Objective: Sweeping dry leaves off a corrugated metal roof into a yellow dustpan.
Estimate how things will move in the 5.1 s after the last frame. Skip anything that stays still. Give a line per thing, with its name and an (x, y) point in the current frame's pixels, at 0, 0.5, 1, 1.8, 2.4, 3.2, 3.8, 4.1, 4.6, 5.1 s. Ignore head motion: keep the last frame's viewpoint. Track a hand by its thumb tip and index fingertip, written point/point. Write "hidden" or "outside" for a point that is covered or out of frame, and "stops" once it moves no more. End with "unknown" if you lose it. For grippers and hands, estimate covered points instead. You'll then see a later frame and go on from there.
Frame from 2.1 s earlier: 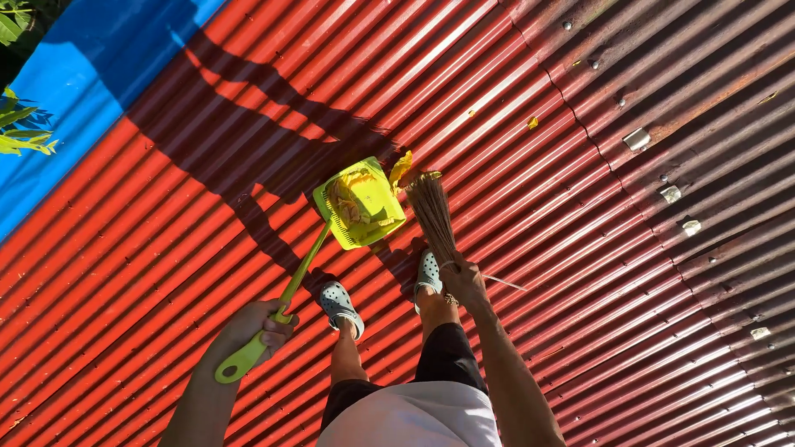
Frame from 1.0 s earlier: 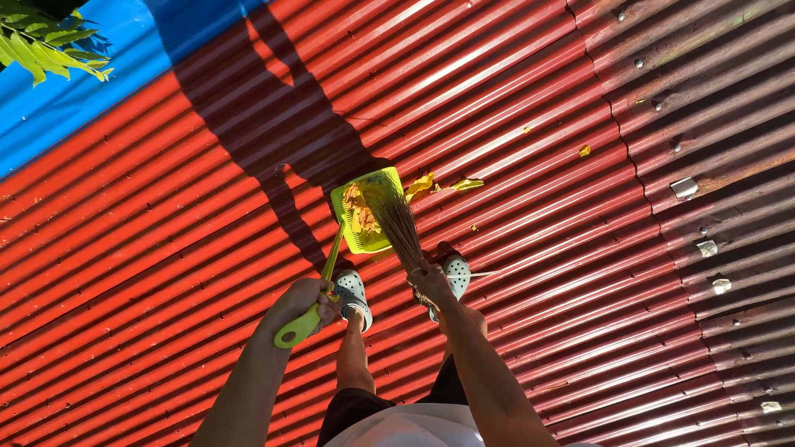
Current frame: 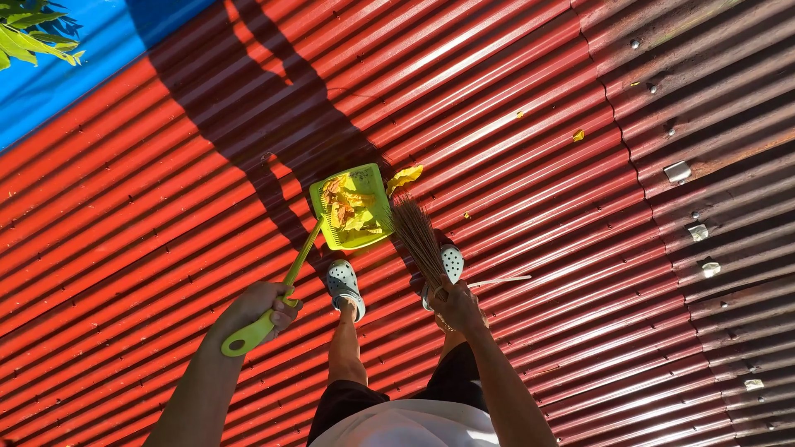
yellow long-handled dustpan: (347, 214) (317, 231) (317, 228) (363, 226) (452, 262) (606, 167) (604, 125) (547, 130) (548, 125) (529, 137)
brown stick hand broom: (424, 248) (410, 226) (418, 241) (471, 280) (498, 295) (655, 204) (622, 188) (598, 135) (618, 176) (569, 203)
curled yellow leaf: (405, 178) (384, 189) (374, 188) hidden hidden hidden hidden hidden hidden hidden
small yellow leaf scrap: (578, 135) (578, 135) (578, 135) (578, 135) (578, 135) (578, 135) (567, 141) (561, 144) (551, 150) hidden
left hand: (287, 288)/(286, 292) (267, 307)/(268, 310) (254, 316)/(250, 320) (287, 326)/(287, 329) (389, 351)/(393, 361) (525, 262)/(524, 268) (539, 215)/(539, 225) (485, 225)/(490, 233) (492, 212)/(492, 219) (474, 209)/(478, 214)
right hand: (432, 303)/(443, 275) (401, 270)/(418, 251) (414, 294)/(428, 274) (471, 339)/(482, 315) (505, 347)/(512, 327) (637, 248)/(655, 230) (632, 244)/(632, 226) (603, 183)/(608, 162) (609, 226)/(624, 209) (574, 260)/(580, 239)

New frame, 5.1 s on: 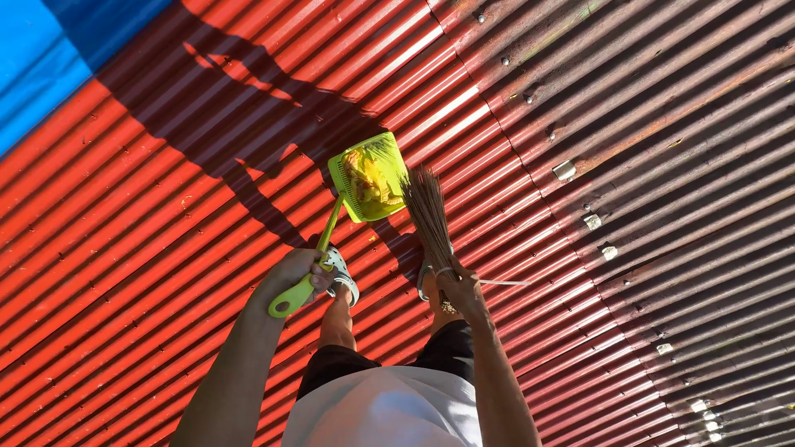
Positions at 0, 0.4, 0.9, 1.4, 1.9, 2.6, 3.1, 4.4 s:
yellow long-handled dustpan: (365, 185) (345, 218) (286, 304) (269, 310) (252, 325) (70, 284) outside (18, 217)
brown stick hand broom: (432, 227) (432, 256) (406, 277) (349, 315) (352, 327) (213, 251) (130, 250) outside
left hand: (324, 255)/(323, 261) (305, 304)/(305, 307) (267, 389)/(262, 392) (241, 377)/(245, 374) (246, 379)/(250, 381) (44, 407)/(43, 413) outside (1, 323)/outside
right hand: (437, 280)/(448, 257) (433, 305)/(448, 279) (408, 319)/(419, 295) (361, 361)/(368, 341) (360, 375)/(375, 347) (228, 291)/(236, 275) (133, 284)/(145, 271) outside/(14, 224)

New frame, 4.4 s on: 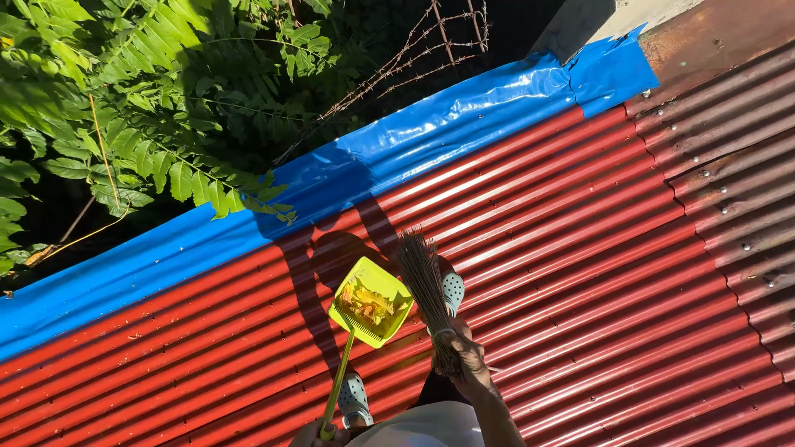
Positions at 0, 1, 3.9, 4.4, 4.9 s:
yellow long-handled dustpan: (368, 308) outside hidden hidden outside
brown stick hand broom: (427, 293) outside (709, 301) (688, 287) outside
left hand: (334, 412)/(336, 427) (337, 50)/(320, 41) unknown
right hand: (448, 339)/(440, 328) (463, 1)/(455, 4) (658, 334)/(669, 343) (650, 320)/(665, 328) outside

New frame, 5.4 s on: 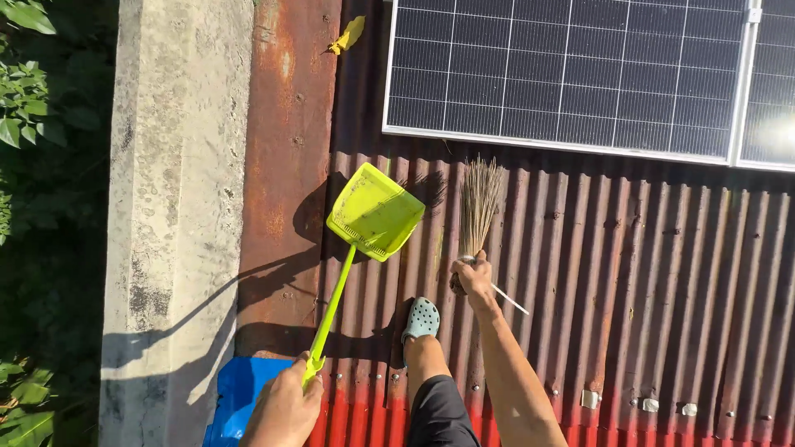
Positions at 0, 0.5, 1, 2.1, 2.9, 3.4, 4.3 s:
yellow long-handled dustpan: (371, 220) hidden hidden (256, 182) (227, 127) outside outside
brown stick hand broom: (475, 220) (414, 179) (402, 197) (334, 196) (321, 157) (357, 15) (302, 2)
small yellow leaf: (436, 156) (436, 156) (436, 156) (326, 175) hidden hidden hidden
broad yellow leaf with stem: (349, 35) (349, 35) (349, 35) (349, 35) (349, 35) (346, 50) (311, 24)
right hand: (457, 273)/(460, 271) (403, 225)/(419, 212) (390, 222)/(396, 230) (348, 239)/(364, 223) (342, 188)/(351, 178) (357, 46)/(365, 44) (311, 14)/(316, 26)

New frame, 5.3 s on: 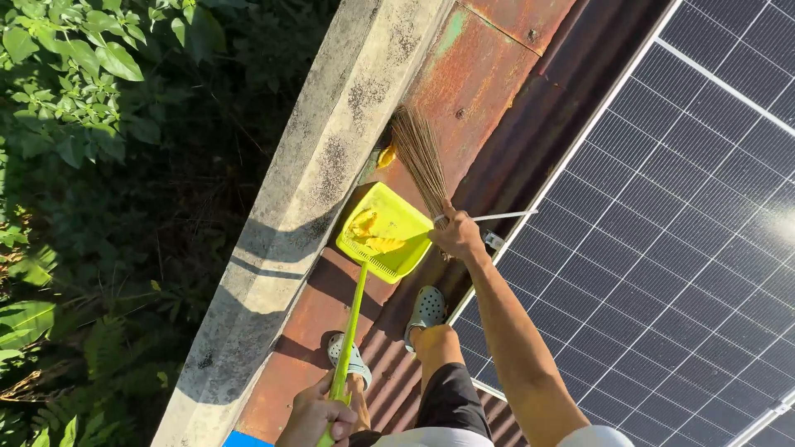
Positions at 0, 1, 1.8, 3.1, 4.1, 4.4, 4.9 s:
yellow long-handled dustpan: (383, 238) (464, 188) outside outside outside outside outside
brown stick hand broom: (425, 169) (516, 248) outside outside outside outside outside
curled orange leaf: (386, 156) (423, 198) (504, 68) outside outside hidden hidden
left hand: (348, 414)/(352, 375) (403, 371)/(402, 339) (539, 76)/(517, 64) outside outside outside/(567, 23) outside
right hand: (435, 240)/(448, 203) (515, 328)/(526, 289) (707, 80)/(719, 68) outside outside outside outside

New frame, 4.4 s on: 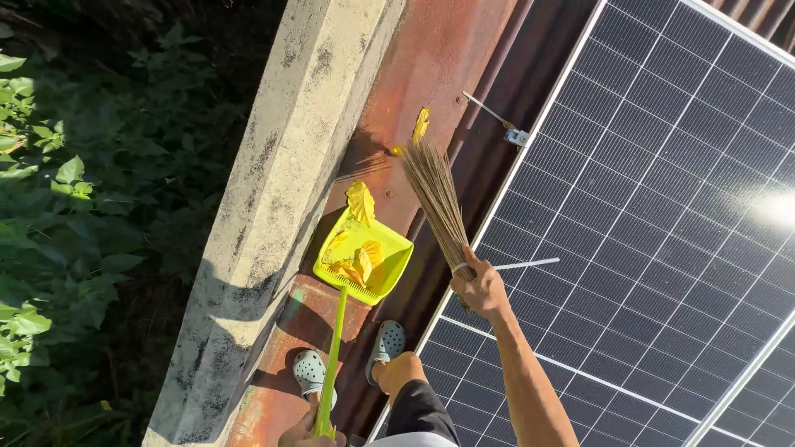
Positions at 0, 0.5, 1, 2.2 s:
yellow long-handled dustpan: (360, 262) (356, 279) (344, 286) (344, 296)
brown stick hand broom: (439, 209) (408, 264) (388, 184) (381, 303)
wide ribbed yellow leaf: (360, 202) (359, 212) (350, 217) hidden
oval yellow leaf: (369, 256) (366, 277) (346, 289) hidden
slender yellow leaf: (421, 124) (421, 124) (381, 182) hidden
left hand: (325, 434)/(325, 401) (339, 442)/(336, 404) (336, 443)/(334, 424) outside/(334, 438)
right hand: (454, 282)/(466, 244) (429, 317)/(438, 279) (396, 249)/(416, 218) (402, 378)/(415, 337)

